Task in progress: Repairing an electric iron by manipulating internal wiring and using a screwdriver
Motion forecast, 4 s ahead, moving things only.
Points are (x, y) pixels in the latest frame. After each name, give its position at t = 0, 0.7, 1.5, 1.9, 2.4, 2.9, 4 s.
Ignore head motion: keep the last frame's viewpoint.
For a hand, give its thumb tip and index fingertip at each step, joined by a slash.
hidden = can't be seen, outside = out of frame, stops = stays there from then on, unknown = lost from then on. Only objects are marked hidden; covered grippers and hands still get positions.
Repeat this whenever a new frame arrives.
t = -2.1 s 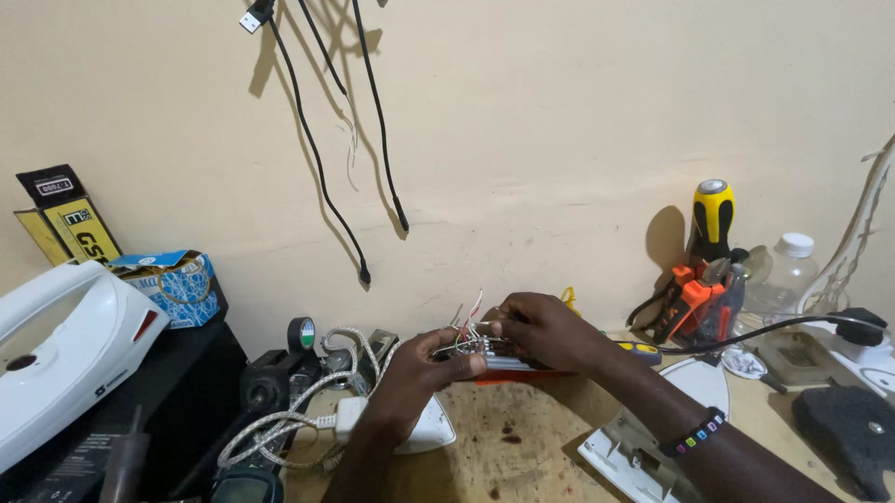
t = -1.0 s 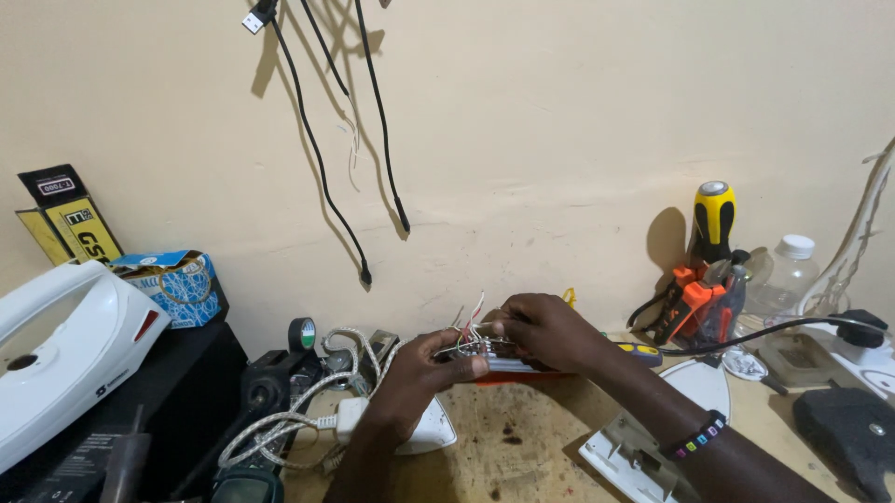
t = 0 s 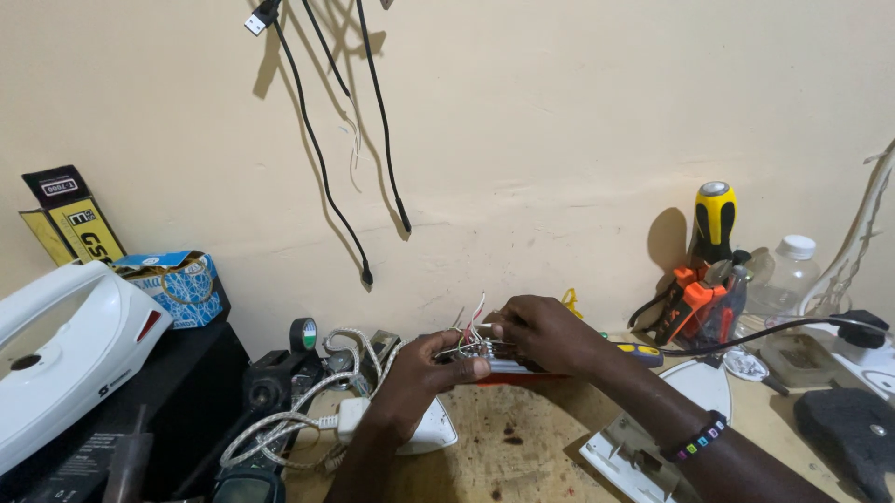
right hand: (495, 325)/(515, 337) (498, 324)/(523, 337) (494, 326)/(521, 336) (497, 325)/(508, 338) (508, 330)/(506, 339) (506, 325)/(492, 333) (492, 326)/(520, 337)

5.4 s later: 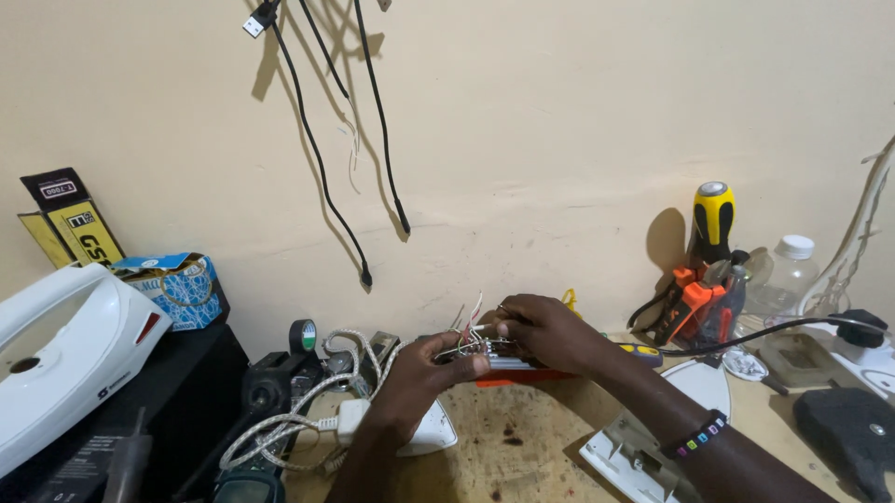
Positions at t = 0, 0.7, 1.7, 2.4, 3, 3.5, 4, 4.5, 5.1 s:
right hand: (502, 324)/(510, 336) (495, 315)/(500, 331) (498, 314)/(490, 320) (495, 315)/(495, 324) (495, 316)/(499, 325) (492, 318)/(506, 333) (506, 309)/(508, 307) (512, 305)/(499, 291) (540, 335)/(509, 334)

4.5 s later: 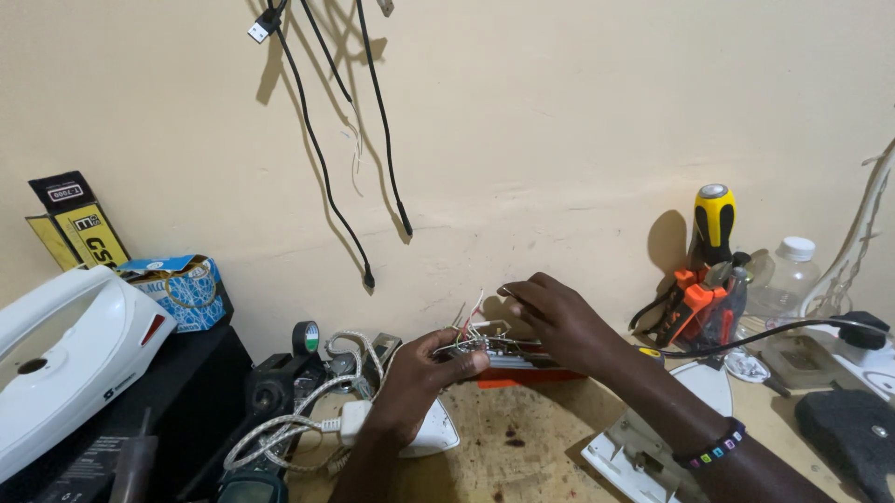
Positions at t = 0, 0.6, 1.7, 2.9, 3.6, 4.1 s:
right hand: (514, 306)/(501, 293) (542, 337)/(511, 335) (501, 378)/(513, 359) (525, 356)/(520, 356) stops

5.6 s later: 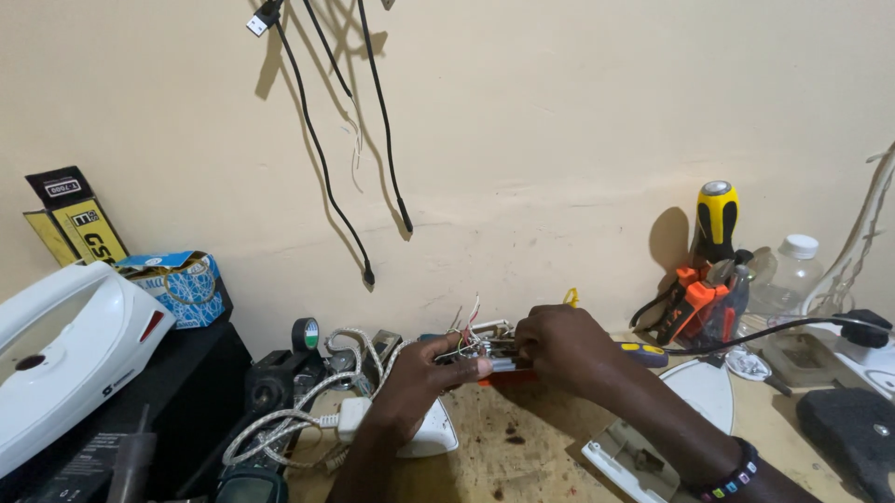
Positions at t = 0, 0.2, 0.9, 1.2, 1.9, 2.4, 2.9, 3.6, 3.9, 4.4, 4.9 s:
right hand: (532, 349)/(529, 355) (528, 350)/(523, 356) (533, 351)/(519, 353) (532, 347)/(521, 347) (534, 352)/(520, 353) (536, 351)/(520, 352) (526, 335)/(527, 329) (505, 324)/(503, 332) (501, 322)/(518, 333) (497, 323)/(509, 333) (498, 326)/(508, 336)

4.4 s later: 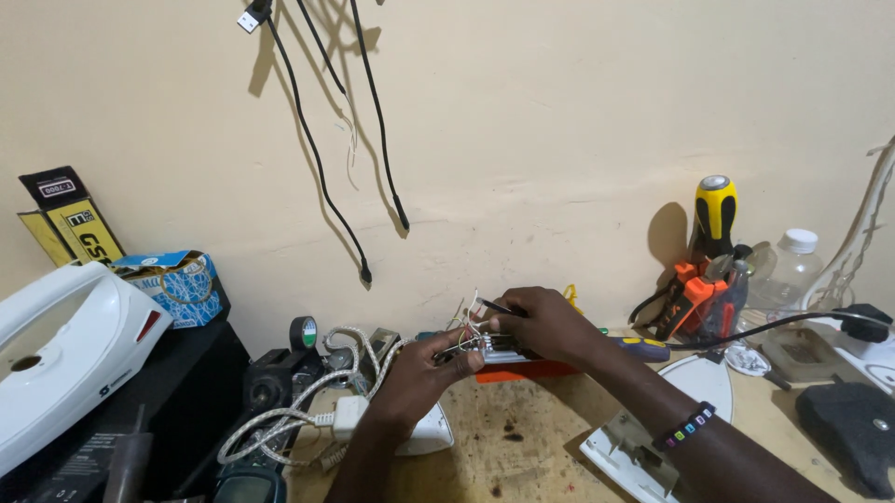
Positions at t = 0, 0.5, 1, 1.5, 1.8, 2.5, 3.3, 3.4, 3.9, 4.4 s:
left hand: (483, 355)/(474, 324) (483, 356)/(474, 325) (473, 345)/(476, 331) (466, 338)/(469, 314) (466, 336)/(471, 315) (468, 339)/(467, 313) stops
right hand: (494, 320)/(506, 329) (495, 322)/(505, 333) (497, 318)/(496, 333) (495, 306)/(489, 317) (494, 303)/(491, 317) (498, 307)/(502, 320) stops

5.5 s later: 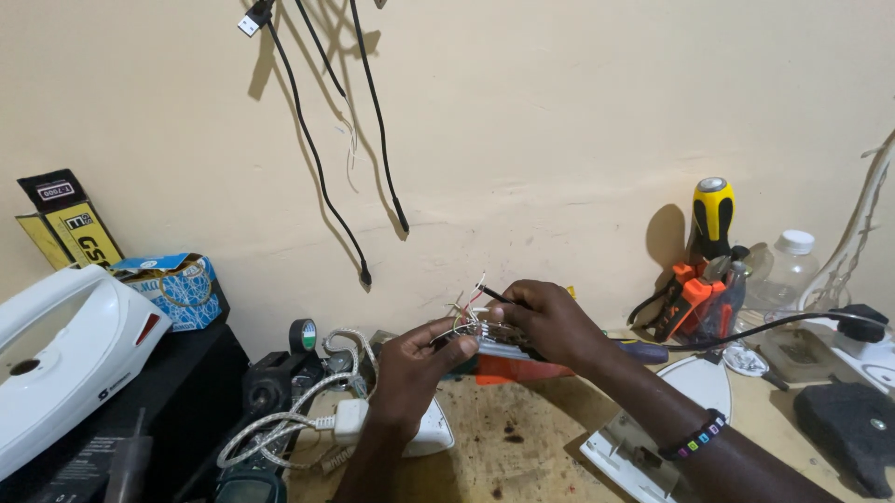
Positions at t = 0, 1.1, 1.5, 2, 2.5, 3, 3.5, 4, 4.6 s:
thin black screwdriver: (503, 299) (505, 300) (503, 302) (502, 303) (502, 301) (501, 298) (500, 297) (509, 285) (527, 286)
left hand: (473, 342)/(473, 314) (473, 341)/(472, 316) (474, 341)/(471, 318) (474, 341)/(471, 318) (473, 342)/(469, 315) (471, 340)/(470, 311) (466, 335)/(471, 316) (475, 344)/(475, 320) (470, 344)/(461, 329)
right hand: (492, 306)/(507, 323) (488, 307)/(511, 325) (488, 309)/(507, 326) (490, 308)/(506, 326) (486, 310)/(509, 327) (491, 308)/(506, 326) (490, 304)/(505, 326) (503, 291)/(498, 296) (502, 304)/(511, 300)

